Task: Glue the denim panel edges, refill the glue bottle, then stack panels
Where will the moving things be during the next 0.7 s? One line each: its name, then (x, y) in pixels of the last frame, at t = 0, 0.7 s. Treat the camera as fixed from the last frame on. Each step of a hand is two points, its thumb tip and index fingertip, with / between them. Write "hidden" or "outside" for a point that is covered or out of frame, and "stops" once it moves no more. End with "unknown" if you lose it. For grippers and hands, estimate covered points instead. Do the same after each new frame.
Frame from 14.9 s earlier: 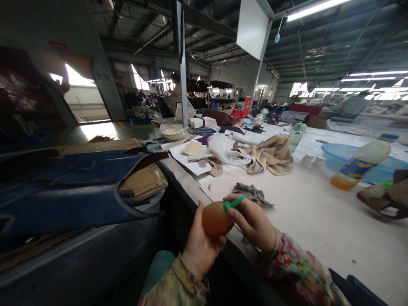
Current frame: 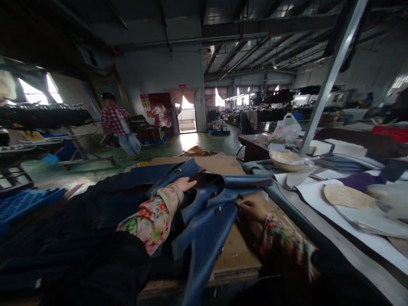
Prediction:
blue denim panel with brown stripe: (214, 217) (231, 183)
right hand: (236, 203)/(240, 207) (240, 192)/(242, 188)

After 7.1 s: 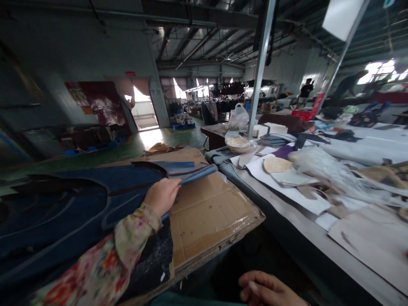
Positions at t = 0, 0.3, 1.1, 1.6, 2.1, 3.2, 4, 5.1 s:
blue denim panel with brown stripe: (172, 175) (219, 208) (218, 214) (214, 212) (214, 212) hidden hidden hidden
blue denim panel with brown stripe: (127, 187) (127, 187) (127, 187) (137, 197) (95, 158) (217, 209) (212, 210) (223, 244)
blue denim panel with brown stripe: hidden hidden hidden hidden (116, 204) (116, 204) (116, 204) (56, 150)
left hand: (180, 186)/(182, 183) (211, 250)/(217, 242) (183, 243)/(186, 223) (146, 215)/(144, 208) (81, 153)/(72, 162) (223, 245)/(234, 234) (235, 264)/(226, 247) (18, 155)/outside
right hand: (249, 283)/(238, 285) (244, 229)/(235, 246) (250, 231)/(250, 248) (222, 230)/(218, 220) (217, 232)/(215, 221) (230, 245)/(227, 237) (230, 231)/(224, 224) (226, 229)/(222, 222)

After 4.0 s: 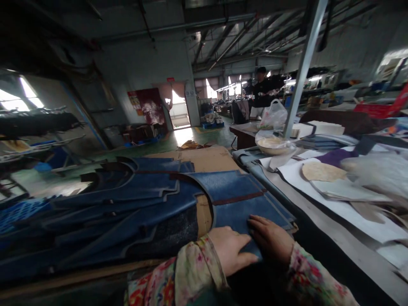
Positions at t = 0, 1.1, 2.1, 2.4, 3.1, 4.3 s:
blue denim panel with brown stripe: (236, 204) (244, 236) (244, 236) (244, 236) hidden hidden
blue denim panel with brown stripe: (143, 187) (127, 139) (219, 185) (213, 179) (238, 207) (231, 216)
blue denim panel with brown stripe: hidden (150, 191) (150, 191) (150, 191) (150, 191) (148, 126)
left hand: (255, 259)/(247, 242) (109, 141)/(99, 146) (231, 215)/(236, 208) (225, 206)/(232, 196) (251, 246)/(249, 240) (141, 125)/(141, 120)
right hand: (253, 230)/(247, 222) (249, 227)/(245, 220) (249, 230)/(244, 223) (248, 229)/(243, 222) (280, 238)/(277, 248) (245, 219)/(243, 210)

